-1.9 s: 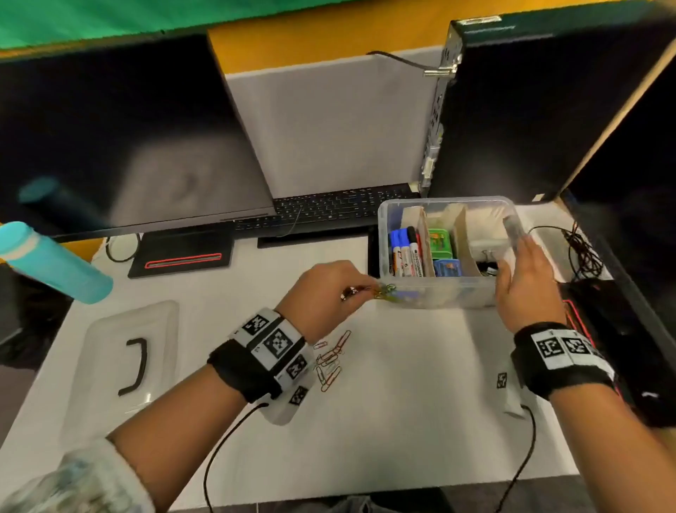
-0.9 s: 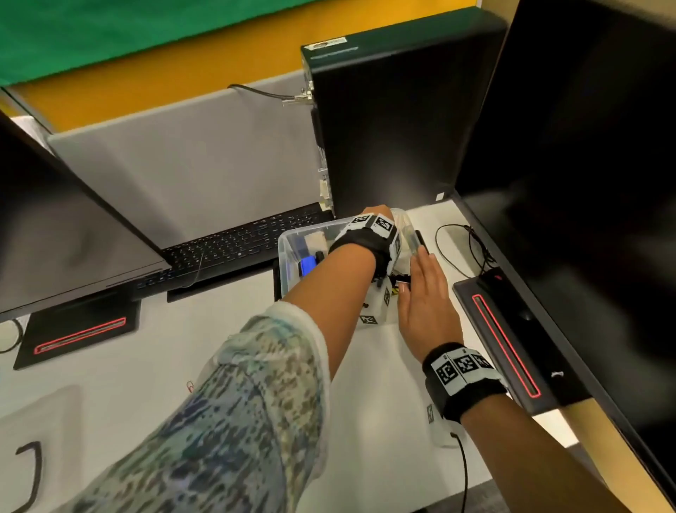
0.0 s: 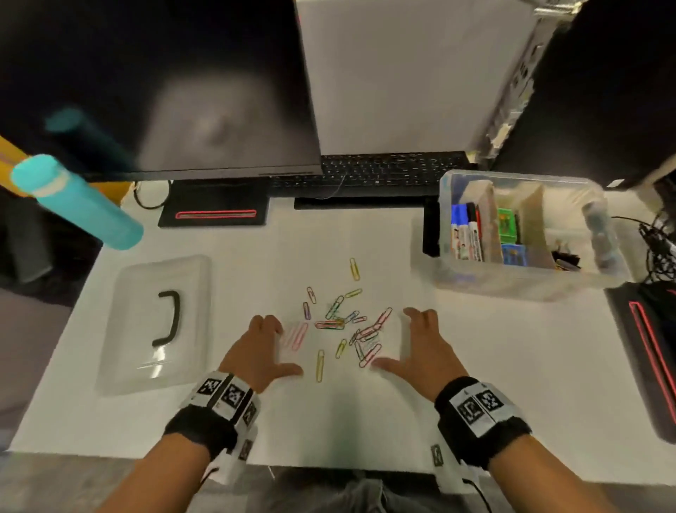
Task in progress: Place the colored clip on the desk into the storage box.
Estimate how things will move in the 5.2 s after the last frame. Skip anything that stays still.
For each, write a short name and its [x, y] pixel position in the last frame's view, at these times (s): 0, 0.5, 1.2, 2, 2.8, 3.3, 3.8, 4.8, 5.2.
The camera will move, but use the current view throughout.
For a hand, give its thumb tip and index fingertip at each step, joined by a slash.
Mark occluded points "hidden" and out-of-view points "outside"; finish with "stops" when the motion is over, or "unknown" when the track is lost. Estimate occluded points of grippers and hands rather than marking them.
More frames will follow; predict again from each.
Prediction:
pile of colored paper clips: [342, 326] [347, 315] [355, 321] [343, 320] [365, 319] [364, 317] [464, 246] [354, 326] [354, 326]
left hand: [305, 371]/[282, 331] [309, 296]/[310, 271] [337, 359]/[319, 296] [327, 327]/[329, 292] [345, 298]/[346, 299] [383, 306]/[386, 305] [498, 247]/[493, 245] [477, 197]/[479, 192] [330, 355]/[307, 311]
right hand: [373, 360]/[403, 309] [358, 301]/[359, 275] [359, 353]/[349, 290] [351, 349]/[345, 317] [389, 311]/[379, 305] [584, 195]/[576, 194] [611, 218]/[602, 201] [544, 261]/[555, 236] [347, 355]/[392, 316]

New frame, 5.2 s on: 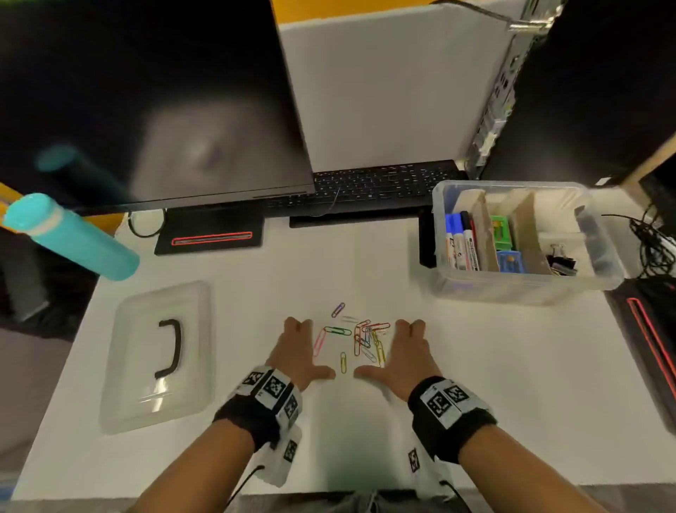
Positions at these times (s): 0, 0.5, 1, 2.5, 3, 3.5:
pile of colored paper clips: [356, 336] [360, 329] [357, 320] [368, 323] [379, 327] [375, 329]
left hand: [336, 373]/[310, 330] [333, 345]/[342, 293] [349, 321]/[352, 313] [366, 337]/[354, 303] [365, 323]/[365, 317] [362, 324]/[358, 324]
right hand: [353, 372]/[395, 328] [358, 351]/[379, 316] [372, 337]/[367, 329] [388, 366]/[402, 362] [387, 359]/[392, 350] [389, 362]/[394, 361]

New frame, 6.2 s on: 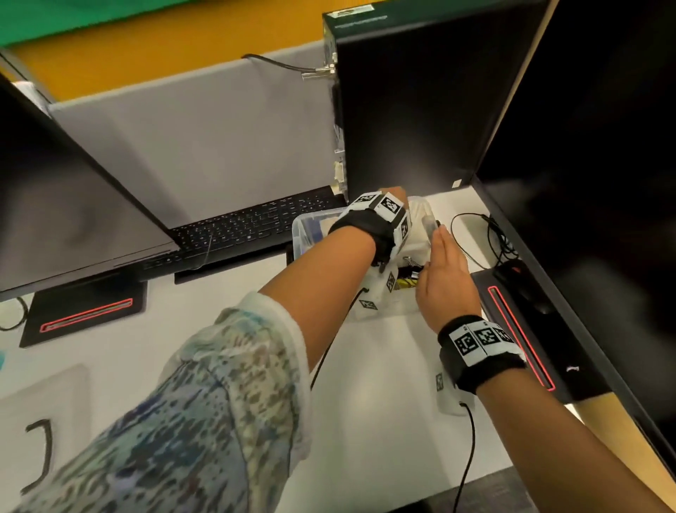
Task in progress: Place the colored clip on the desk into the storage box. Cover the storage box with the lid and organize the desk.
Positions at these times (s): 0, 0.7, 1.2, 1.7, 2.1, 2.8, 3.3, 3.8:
clear plastic lid with black handle: [37, 450] [37, 450] [43, 442] [144, 357] [332, 248] [369, 243] [363, 243] [362, 243]
left hand: [403, 229]/[395, 229] [20, 474]/outside outside [82, 320]/[85, 291] [265, 271]/[252, 238] [311, 253]/[310, 238] [314, 262]/[274, 242] [350, 264]/[281, 239]
right hand: [428, 267]/[439, 229] [131, 383]/[128, 362] [74, 433]/[90, 401] [186, 300]/[205, 296] [410, 239]/[407, 246] [441, 251]/[443, 233] [412, 238]/[445, 217] [386, 234]/[435, 209]

